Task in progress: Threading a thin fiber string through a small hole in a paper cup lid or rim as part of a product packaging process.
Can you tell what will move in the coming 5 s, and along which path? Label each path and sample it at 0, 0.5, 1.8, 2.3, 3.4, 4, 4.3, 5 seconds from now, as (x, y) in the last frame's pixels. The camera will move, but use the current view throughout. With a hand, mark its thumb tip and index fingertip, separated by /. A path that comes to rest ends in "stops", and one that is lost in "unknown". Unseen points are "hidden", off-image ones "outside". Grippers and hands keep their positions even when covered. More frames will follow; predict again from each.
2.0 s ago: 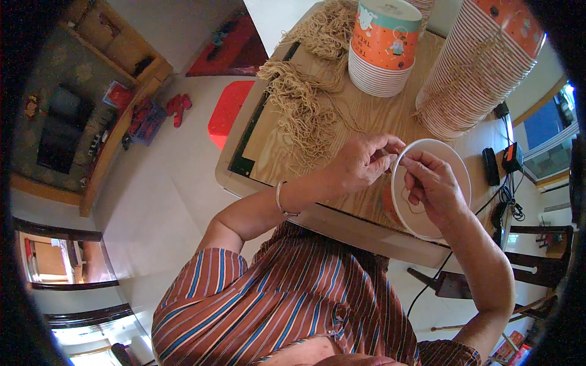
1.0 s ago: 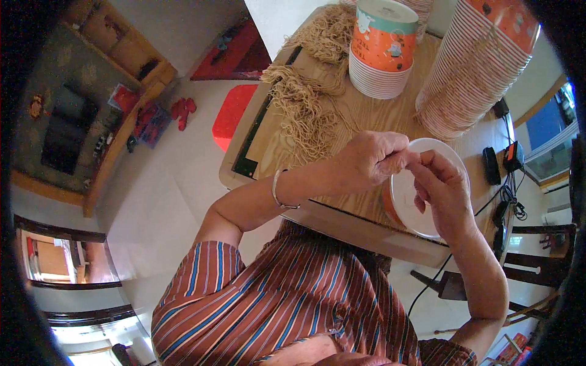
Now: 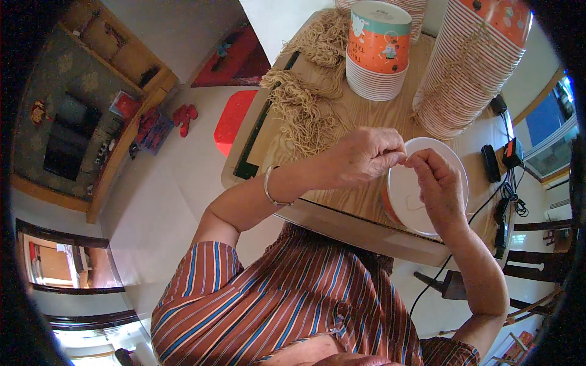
thin tan fiber string: (412, 196) (412, 193) (410, 191) (411, 190) (409, 191) (409, 192) (407, 184) (399, 165)
left hand: (403, 160)/(398, 158) (401, 161)/(396, 158) (389, 167)/(403, 154) (389, 166)/(401, 153) (393, 162)/(401, 157) (392, 157)/(396, 154) (390, 148)/(394, 151) (382, 127)/(389, 131)

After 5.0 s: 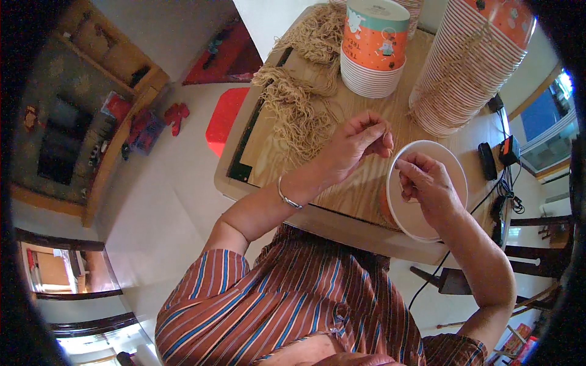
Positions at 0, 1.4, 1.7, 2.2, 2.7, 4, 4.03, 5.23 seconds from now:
orange paper cup with white interior: (426, 191) (418, 187) (416, 193) (414, 195) (414, 193) (415, 191) (415, 191) (414, 196)
thin tan fiber string: (396, 165) (392, 165) (400, 170) (407, 166) (401, 163) (407, 158) (407, 157) (405, 187)
left hand: (379, 126)/(386, 130) (364, 155)/(365, 150) (391, 169)/(394, 163) (402, 161)/(404, 156) (396, 163)/(402, 159) (401, 162)/(407, 157) (401, 162)/(408, 156) (394, 177)/(397, 166)
right hand: (402, 164)/(398, 170) (397, 169)/(398, 171) (394, 169)/(395, 171) (399, 175)/(400, 173) (402, 184)/(394, 159) (397, 175)/(401, 156) (398, 176)/(402, 156) (404, 159)/(411, 173)

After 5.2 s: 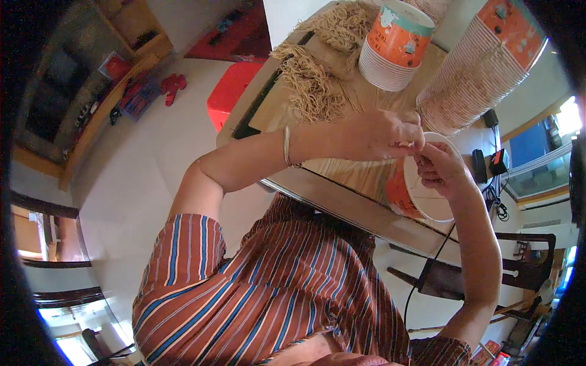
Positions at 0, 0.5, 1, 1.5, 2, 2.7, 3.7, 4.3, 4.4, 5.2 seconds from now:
thin tan fiber string: (418, 169) (414, 176) (415, 173) (412, 173) (411, 159) (408, 150) (411, 149) (410, 147) (410, 147) (419, 148)
left hand: (411, 157)/(415, 147) (413, 168)/(420, 158) (412, 165)/(413, 158) (405, 151)/(404, 150) (405, 149)/(406, 145) (401, 148)/(400, 145) (405, 148)/(407, 141) (404, 144)/(403, 142) (405, 144)/(403, 142) (421, 145)/(420, 148)
right hand: (417, 144)/(422, 159) (419, 144)/(420, 160) (418, 151)/(416, 163) (417, 151)/(414, 156) (416, 153)/(414, 155) (412, 155)/(411, 155) (414, 150)/(413, 153) (417, 150)/(416, 154) (417, 151)/(416, 154) (422, 168)/(416, 150)

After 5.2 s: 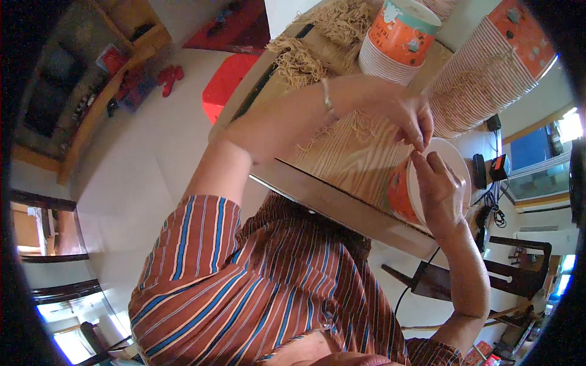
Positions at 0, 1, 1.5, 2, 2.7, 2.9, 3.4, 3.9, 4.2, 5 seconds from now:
orange paper cup with white interior: (430, 187) (428, 197) (425, 200) (430, 198) (426, 204) (426, 204) (429, 199) stops
thin tan fiber string: (418, 153) (420, 159) (421, 162) (417, 197) (417, 189) (416, 191) (416, 184) (416, 192) stops
left hand: (421, 150)/(420, 152) (420, 169)/(423, 166) (418, 171)/(417, 171) (423, 162)/(428, 157) (414, 168)/(414, 161) (412, 167)/(411, 161) (410, 166)/(410, 161) (410, 172)/(417, 164) (405, 175)/(414, 165) (405, 174)/(410, 167)
right hand: (420, 174)/(415, 155) (424, 185)/(418, 165) (415, 186)/(417, 169) (420, 168)/(422, 168) (421, 167)/(418, 170) (422, 167)/(418, 170) (423, 168)/(420, 170) (424, 169)/(421, 172) (425, 169)/(420, 173) (422, 170)/(417, 178)

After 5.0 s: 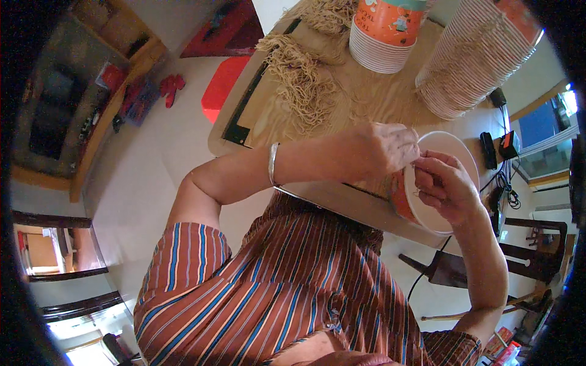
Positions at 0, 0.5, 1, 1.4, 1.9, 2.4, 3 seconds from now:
thin tan fiber string: (416, 179) (413, 164) (413, 164) (412, 164) (413, 164) (408, 162) (407, 165)
left hand: (405, 161)/(409, 152) (406, 160)/(405, 154) (404, 167)/(412, 157) (400, 166)/(409, 156) (393, 170)/(407, 156) (401, 164)/(400, 158) (400, 164)/(398, 159)

